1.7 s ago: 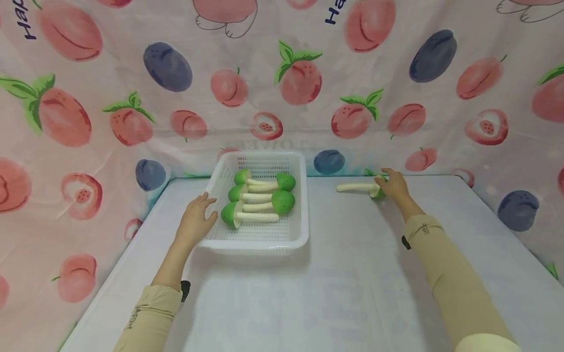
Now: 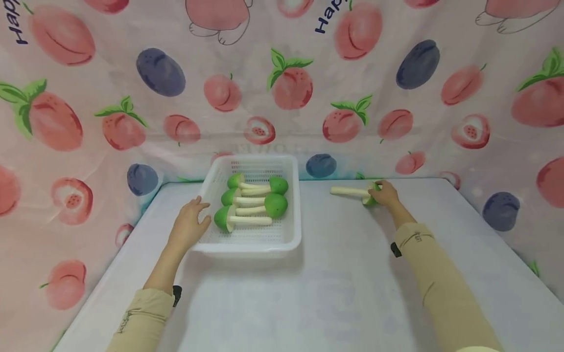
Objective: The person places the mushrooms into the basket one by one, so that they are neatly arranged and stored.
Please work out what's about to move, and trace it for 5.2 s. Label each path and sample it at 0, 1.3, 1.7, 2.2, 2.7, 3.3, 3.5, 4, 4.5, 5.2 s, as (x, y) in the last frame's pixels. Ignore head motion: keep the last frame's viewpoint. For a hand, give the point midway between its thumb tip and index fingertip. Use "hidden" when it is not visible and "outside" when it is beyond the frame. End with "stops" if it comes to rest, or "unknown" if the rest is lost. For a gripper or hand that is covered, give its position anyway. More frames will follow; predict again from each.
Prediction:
green-capped toy mushroom with white stem: (358, 193) (353, 190) (352, 191) (339, 186) (323, 189) (297, 194) (288, 196) (270, 202) (259, 213) (255, 221)
right hand: (373, 184) (368, 188) (366, 189) (355, 185) (340, 188) (315, 193) (306, 194) (289, 200) (275, 209) (267, 217)

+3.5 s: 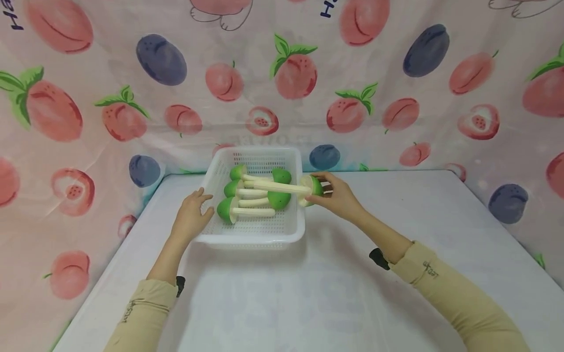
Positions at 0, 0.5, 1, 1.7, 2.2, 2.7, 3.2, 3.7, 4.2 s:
green-capped toy mushroom with white stem: (291, 189) (273, 194) (262, 205) (258, 213) (260, 220) (260, 225) stops
right hand: (310, 187) (293, 192) (278, 202) (270, 209) (271, 215) (275, 222) stops

